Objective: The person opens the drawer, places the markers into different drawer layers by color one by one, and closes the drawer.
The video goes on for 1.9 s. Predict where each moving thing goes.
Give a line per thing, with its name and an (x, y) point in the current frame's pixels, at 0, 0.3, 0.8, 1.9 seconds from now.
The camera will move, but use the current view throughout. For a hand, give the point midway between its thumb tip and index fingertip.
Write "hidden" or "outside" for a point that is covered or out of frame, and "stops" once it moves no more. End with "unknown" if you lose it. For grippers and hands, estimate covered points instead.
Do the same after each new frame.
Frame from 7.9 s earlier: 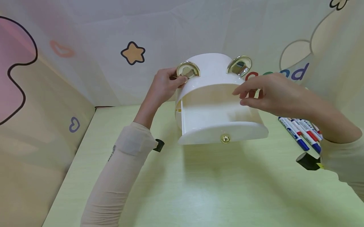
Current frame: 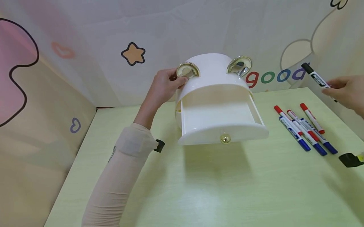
black-capped whiteboard marker: (320, 81) (311, 73) (299, 68) hidden
right hand: (317, 89) (311, 84) (302, 80) unknown

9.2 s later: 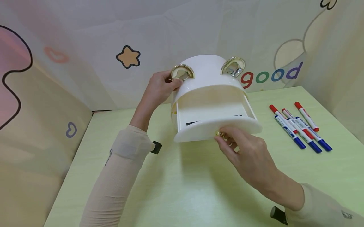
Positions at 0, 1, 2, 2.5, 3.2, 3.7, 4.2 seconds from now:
white drawer with arched front: (217, 117) (213, 107) (210, 100) stops
right hand: (217, 138) (213, 120) (209, 109) (209, 106) (210, 107) (215, 117) (211, 122)

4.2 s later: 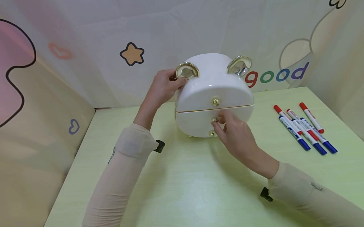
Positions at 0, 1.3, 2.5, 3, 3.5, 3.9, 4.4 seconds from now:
white rectangular drawer: (214, 118) (216, 120) (220, 125) (221, 130) (223, 134) (224, 136) (224, 139)
right hand: (215, 121) (214, 122) (217, 137) (219, 144) (221, 152) (221, 156) (222, 161)

